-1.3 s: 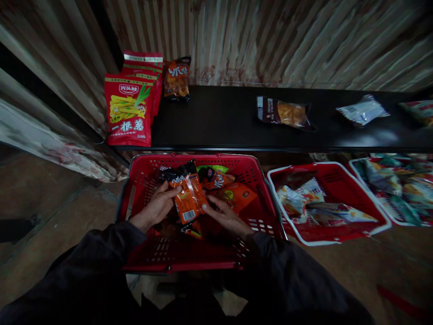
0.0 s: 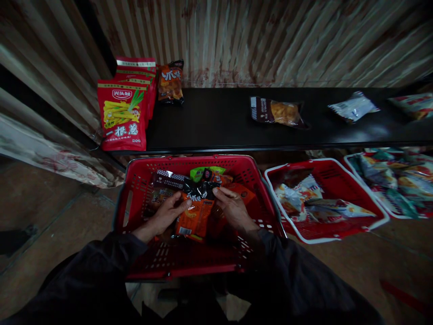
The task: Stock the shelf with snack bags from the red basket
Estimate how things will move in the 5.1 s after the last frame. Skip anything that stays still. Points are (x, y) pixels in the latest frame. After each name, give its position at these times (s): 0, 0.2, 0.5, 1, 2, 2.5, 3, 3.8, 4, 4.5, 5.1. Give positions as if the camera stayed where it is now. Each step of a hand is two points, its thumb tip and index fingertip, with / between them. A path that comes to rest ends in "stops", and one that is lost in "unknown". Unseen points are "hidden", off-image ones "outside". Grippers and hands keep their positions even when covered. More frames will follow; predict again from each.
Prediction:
orange and black snack bag: (196, 213) (196, 213) (196, 213) (188, 202) (189, 195) (192, 194) (193, 196) (196, 193) (201, 194) (208, 186) (193, 171)
left hand: (193, 202)/(193, 201) (194, 201)/(195, 201) (193, 200)/(197, 201) (180, 189)/(183, 187) (184, 199)/(186, 195) (193, 206)/(192, 194) (195, 211)/(191, 195) (196, 209)/(190, 188) (196, 214)/(197, 194) (189, 202)/(189, 192) (183, 201)/(183, 186)
right hand: (214, 191)/(212, 192) (215, 189)/(211, 191) (216, 189)/(212, 191) (203, 208)/(196, 195) (202, 213)/(202, 189) (203, 213)/(204, 186) (205, 215)/(202, 190) (202, 224)/(204, 197) (202, 221)/(206, 195) (218, 209)/(216, 195) (197, 204)/(204, 176)

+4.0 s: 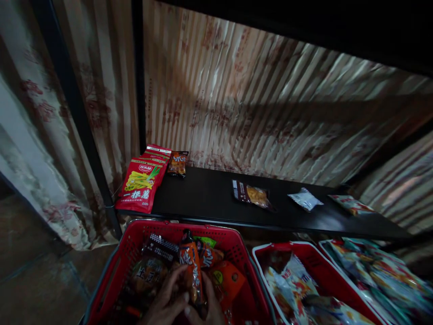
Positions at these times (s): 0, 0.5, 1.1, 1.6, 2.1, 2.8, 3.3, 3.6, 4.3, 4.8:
orange and black snack bag: (191, 268) (199, 257) (187, 240) (192, 236) (188, 238) (195, 250) (193, 237) (185, 209) (186, 187) (187, 182)
left hand: (185, 293)/(188, 268) (182, 274)/(181, 263) (176, 272)/(177, 255) (179, 266)/(179, 257) (174, 263)/(175, 254) (179, 277)/(179, 261) (179, 266)/(183, 251) (180, 237)/(180, 223) (181, 209)/(180, 197) (176, 198)/(170, 195)
right hand: (190, 306)/(195, 271) (207, 286)/(205, 270) (189, 277)/(196, 247) (190, 270)/(196, 242) (200, 240)/(201, 228) (211, 218)/(212, 224) (210, 207)/(210, 215) (206, 210)/(201, 209) (193, 208)/(196, 204) (191, 204)/(196, 199)

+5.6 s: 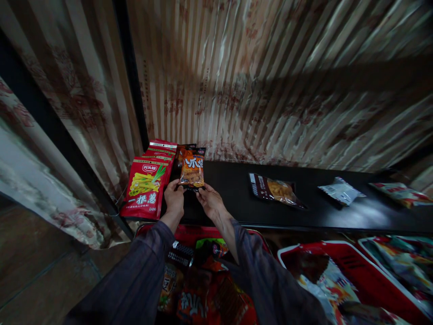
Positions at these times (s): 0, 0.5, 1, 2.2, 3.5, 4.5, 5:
orange and black snack bag: (192, 169) (187, 164) (185, 165) (186, 165) (186, 165) (186, 165) (183, 168)
right hand: (198, 189)/(202, 184) (192, 182)/(196, 176) (194, 182)/(195, 171) (195, 176)/(199, 168) (192, 168)/(194, 164) (196, 171)/(199, 168) (195, 209)/(189, 203)

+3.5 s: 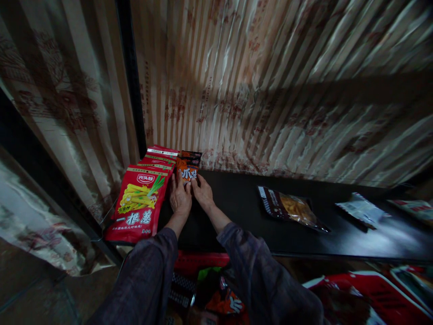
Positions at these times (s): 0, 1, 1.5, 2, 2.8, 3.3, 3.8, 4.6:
orange and black snack bag: (227, 300) (227, 300) (227, 300) (227, 300) (225, 299) outside outside outside
left hand: (187, 184)/(179, 172) (190, 185)/(182, 172) (195, 250)/(197, 224) outside outside outside/(196, 302) outside outside
right hand: (193, 179)/(196, 175) (199, 183)/(201, 179) (199, 233)/(192, 224) outside (228, 294)/(225, 273) (246, 317)/outside outside (257, 305)/(255, 301)

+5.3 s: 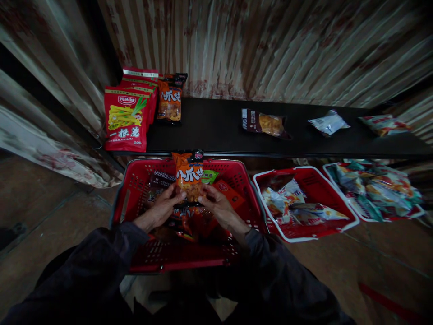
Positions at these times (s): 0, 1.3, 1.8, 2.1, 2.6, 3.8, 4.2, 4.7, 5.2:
orange and black snack bag: (189, 179) (191, 172) (189, 175) (183, 182) (186, 176) (185, 185) (184, 183) (180, 183) (179, 185)
left hand: (185, 192)/(185, 185) (190, 199)/(190, 183) (180, 185)/(178, 170) (169, 173)/(171, 167) (170, 172)/(168, 171) (169, 178)/(173, 176) (167, 170)/(174, 171) (164, 167)/(167, 164) (161, 167)/(164, 163)
right hand: (198, 198)/(198, 187) (202, 193)/(203, 180) (204, 196)/(203, 181) (203, 196)/(202, 183) (205, 192)/(205, 179) (207, 190)/(206, 189) (199, 199)/(201, 196) stops

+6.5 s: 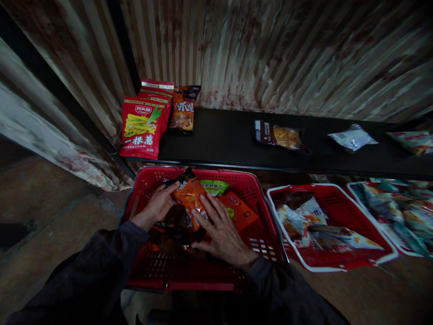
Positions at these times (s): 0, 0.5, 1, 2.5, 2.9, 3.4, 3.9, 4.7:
orange and black snack bag: (192, 200) (195, 196) (198, 193) (198, 183) (194, 172) (186, 109) (183, 118) (183, 121)
left hand: (182, 184)/(181, 183) (183, 187)/(187, 181) (195, 200)/(187, 183) (187, 196)/(188, 179) (184, 183)/(181, 170) (180, 124)/(170, 110) (178, 128)/(174, 115) (178, 129)/(172, 120)

